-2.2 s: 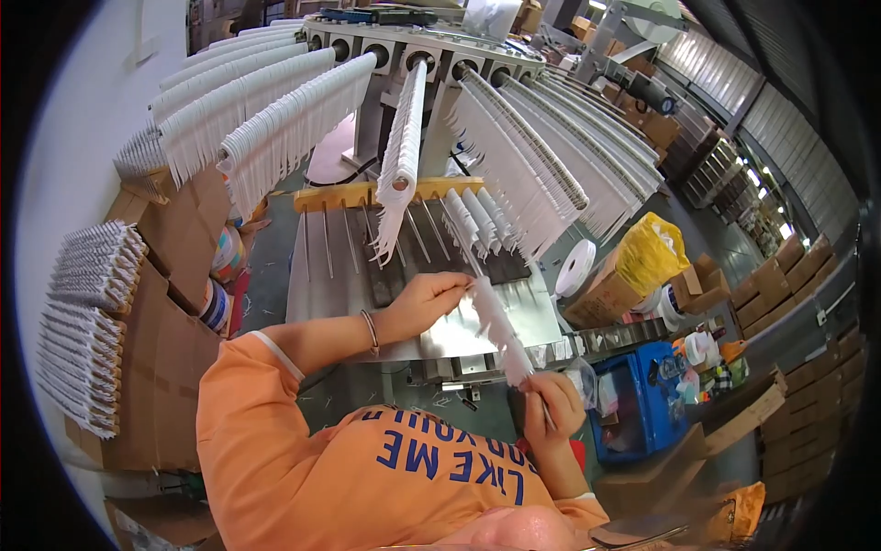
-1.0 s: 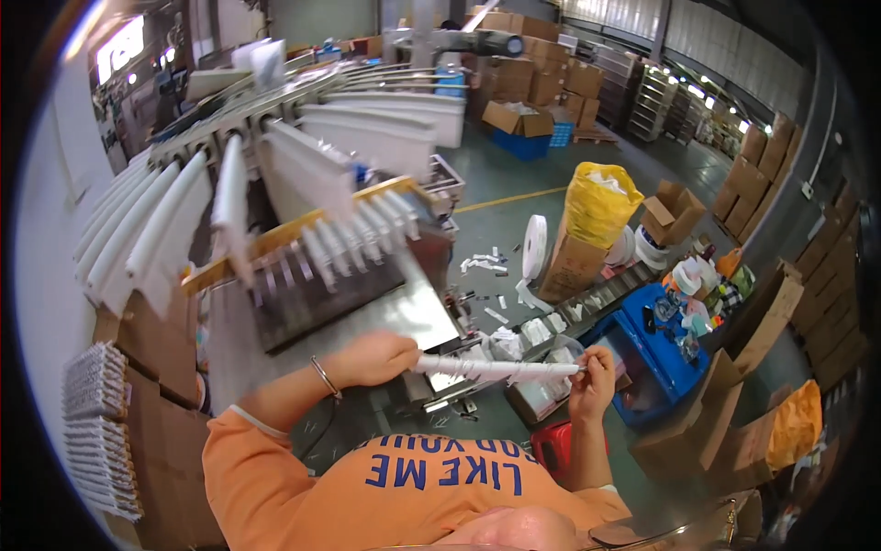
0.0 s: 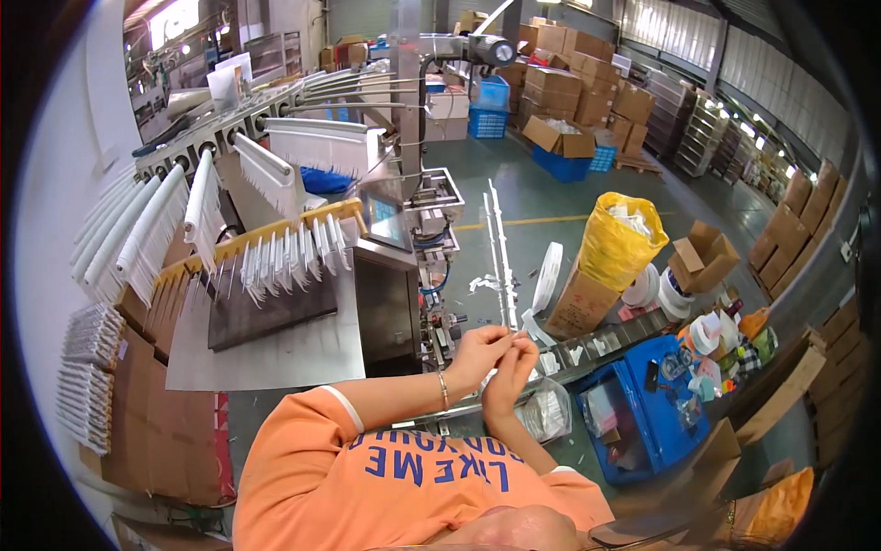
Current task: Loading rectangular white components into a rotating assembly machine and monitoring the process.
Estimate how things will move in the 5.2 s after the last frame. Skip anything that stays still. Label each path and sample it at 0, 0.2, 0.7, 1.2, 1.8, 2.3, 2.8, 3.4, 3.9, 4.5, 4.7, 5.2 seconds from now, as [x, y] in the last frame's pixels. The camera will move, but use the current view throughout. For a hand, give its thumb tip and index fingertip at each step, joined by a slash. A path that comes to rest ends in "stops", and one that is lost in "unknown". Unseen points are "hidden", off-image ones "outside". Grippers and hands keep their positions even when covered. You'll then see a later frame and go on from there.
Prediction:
metal transfer rod: [504, 269] [483, 268] [474, 272] [493, 233] [509, 234] [510, 229] [520, 223] [470, 164] [463, 120] [365, 108] stops
bunch of white rectangular components: [501, 259] [473, 263] [472, 278] [490, 241] [508, 240] [508, 234] [515, 239] [463, 177] [456, 134] [356, 126] [354, 122] [349, 124]
left hand: [512, 337]/[517, 342] [503, 347]/[507, 342] [501, 272]/[504, 263] [536, 239]/[535, 234] [480, 210]/[480, 207] [456, 191]/[459, 180] [447, 205]/[453, 203] [387, 153]/[392, 146] [373, 123]/[378, 100] [362, 300]/[364, 282] [321, 346]/[320, 339] [327, 357]/[327, 354]
right hand: [511, 349]/[515, 342] [539, 332]/[538, 327] [552, 295]/[551, 292] [560, 249]/[557, 248] [570, 238]/[569, 238] [580, 237]/[580, 237] [583, 226]/[581, 224] [552, 171]/[539, 170] [553, 126]/[536, 124] [439, 102]/[427, 110] [448, 94]/[432, 114] [437, 95]/[424, 114]

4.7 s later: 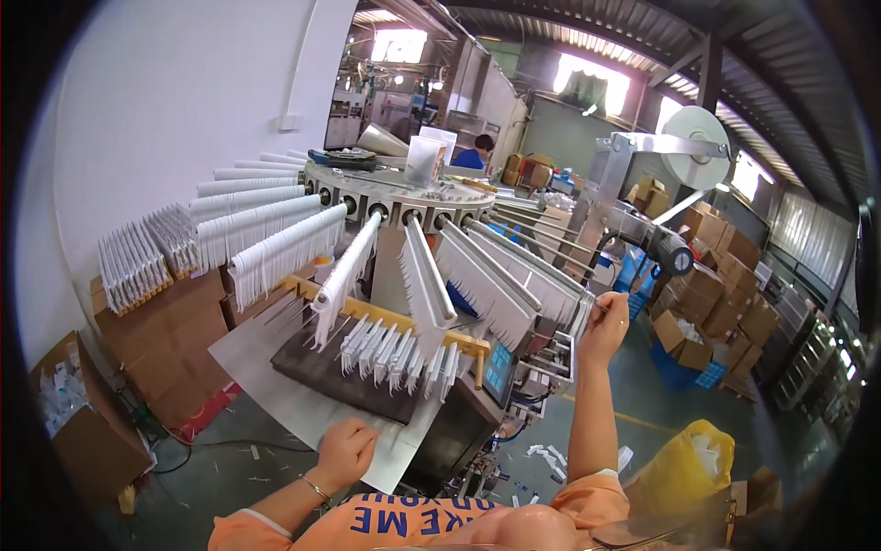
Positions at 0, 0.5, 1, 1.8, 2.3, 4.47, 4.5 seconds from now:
metal transfer rod: [544, 266] [541, 268] [553, 276] [499, 491] [393, 438] [352, 426] [354, 426]
left hand: [375, 443]/[379, 438] [373, 453]/[375, 451] [376, 448]/[376, 448] [459, 489]/[495, 476] [390, 440]/[412, 439] [375, 381]/[387, 346] [374, 382]/[389, 348]
right hand: [625, 295]/[602, 308] [615, 292]/[595, 305] [634, 305]/[612, 316] [581, 497]/[552, 504] [327, 489]/[337, 482] [337, 505]/[339, 494] [337, 510]/[338, 499]

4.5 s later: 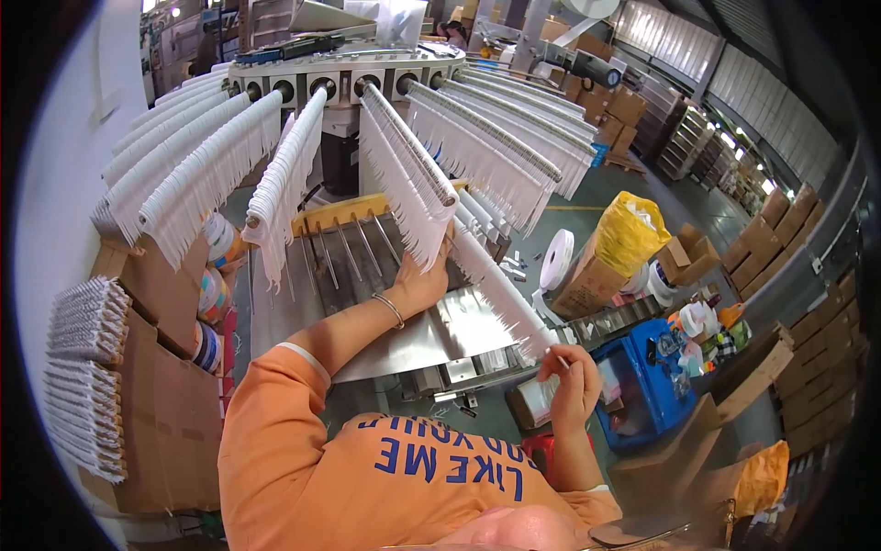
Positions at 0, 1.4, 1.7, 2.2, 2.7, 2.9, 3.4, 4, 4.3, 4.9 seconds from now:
metal transfer rod: [512, 300] [640, 270] [623, 274] [600, 283] [610, 260] [615, 248] [624, 229] [602, 205] [591, 195] [590, 126]
bunch of white rectangular components: [501, 292] [649, 261] [633, 274] [612, 287] [621, 258] [628, 244] [633, 227] [611, 206] [598, 197] [596, 132]
left hand: [441, 264]/[449, 221] [645, 320]/[646, 321] [640, 327]/[641, 317] [622, 285]/[623, 277] [599, 227]/[597, 220] [600, 218]/[602, 213] [582, 211]/[585, 209] [566, 193]/[568, 193] [552, 183]/[554, 183] [548, 111]/[557, 96]
right hand: [576, 364]/[560, 360] [639, 332]/[643, 324] [660, 317]/[661, 315] [650, 311]/[652, 310] [661, 272]/[662, 274] [665, 255]/[666, 257] [657, 227]/[658, 227] [638, 202]/[637, 200] [625, 191]/[624, 189] [626, 145]/[618, 143]

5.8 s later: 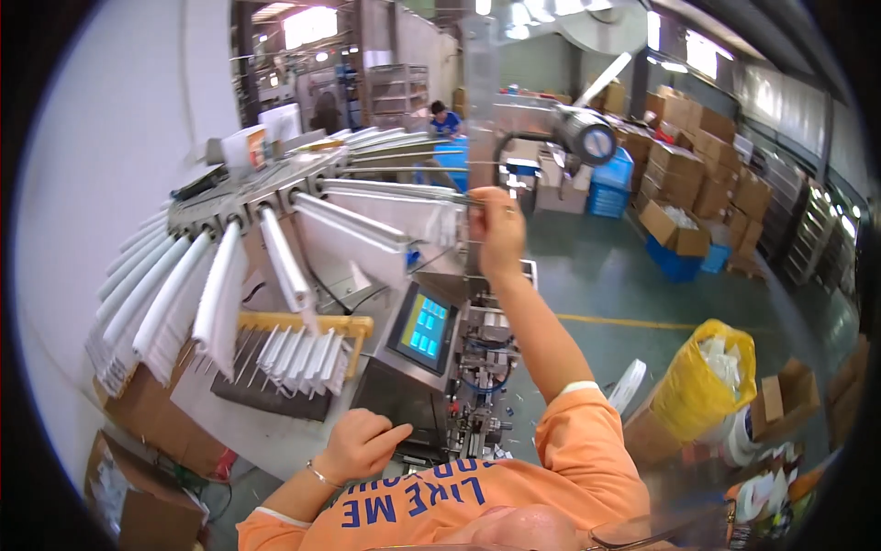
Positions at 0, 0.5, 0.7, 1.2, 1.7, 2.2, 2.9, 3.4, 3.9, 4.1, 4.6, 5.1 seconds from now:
metal transfer rod: [420, 197] [412, 195] [415, 195] [431, 197] [580, 261] [460, 425] [359, 442] [261, 456] [252, 455] [253, 461] [252, 464] [290, 462]
bunch of white rectangular components: [394, 211] [398, 207] [399, 207] [401, 229] stops
bunch of white rectangular components: hidden hidden hidden hidden hidden hidden hidden [284, 354] [284, 354] [284, 354] [292, 463] [307, 454]
left hand: [395, 437]/[409, 429] [311, 451]/[313, 447] [311, 449]/[313, 445] [307, 447]/[309, 444] [306, 449]/[309, 445] [421, 445]/[432, 411] [338, 482]/[367, 464] [292, 351]/[294, 353] [311, 333]/[317, 340] [307, 334]/[314, 341] [290, 403]/[306, 397] [307, 387]/[321, 389]
right hand: [501, 192]/[481, 200] [495, 190]/[482, 215] [501, 187]/[486, 213] [514, 192]/[497, 214] [683, 292]/[661, 306] [529, 392]/[506, 406] [339, 519]/[338, 514] [261, 543]/[253, 529] [253, 511]/[244, 499] [253, 530]/[243, 516] [252, 530]/[244, 516] [264, 517]/[256, 506]

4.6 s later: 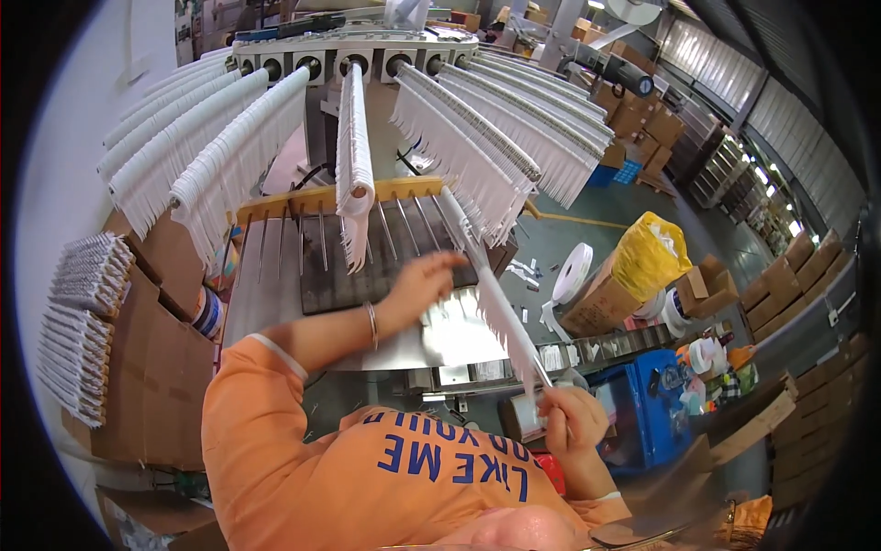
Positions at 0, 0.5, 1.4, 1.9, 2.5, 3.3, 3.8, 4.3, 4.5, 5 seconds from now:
metal transfer rod: [515, 328] [512, 318] [542, 344] [580, 368] [644, 282] [627, 296] [634, 282] [610, 243] [608, 231] [587, 225]
bunch of white rectangular components: [504, 322] [503, 310] [537, 341] [574, 369] [639, 269] [634, 301] [626, 291] [600, 253] [598, 241] [579, 235]
left hand: [448, 272]/[460, 262] [460, 249]/[471, 249] [470, 300]/[498, 259] [499, 355]/[489, 360] [639, 333]/[640, 341] [634, 277]/[638, 270] [588, 248]/[595, 245] [562, 217]/[566, 213] [560, 208]/[563, 205] [587, 199]/[589, 185]
right hand: [555, 397]/[548, 387] [552, 375]/[546, 366] [595, 408]/[593, 401] [651, 370]/[649, 364] [629, 352]/[635, 341] [673, 324]/[671, 319] [684, 308]/[682, 303] [659, 253]/[655, 248] [651, 236]/[648, 230] [634, 219]/[631, 214]

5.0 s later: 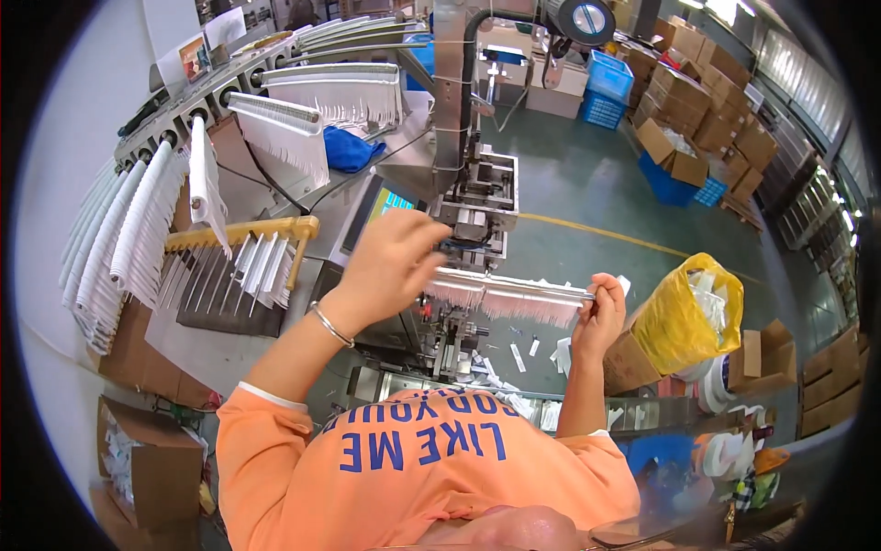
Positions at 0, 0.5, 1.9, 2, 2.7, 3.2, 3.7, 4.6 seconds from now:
metal transfer rod: [502, 287] [496, 293] [512, 286] [521, 285] [523, 280] [534, 277] [526, 158] [378, 53]
bunch of white rectangular components: [497, 298] [496, 305] [513, 300] [517, 297] [518, 291] [526, 288] [517, 169] [357, 74]
left hand: [434, 257]/[440, 233] [470, 285]/[476, 284] [515, 282]/[514, 272] [509, 265]/[510, 252] [472, 233]/[476, 219] [447, 241]/[460, 239] [438, 128]/[445, 119] [424, 232]/[434, 211]
right hand: [602, 288]/[598, 279] [594, 295]/[589, 285] [617, 306]/[614, 294] [619, 308]/[618, 296] [622, 306]/[621, 294] [632, 298]/[630, 289] [619, 190]/[604, 185] [464, 42]/[447, 46]

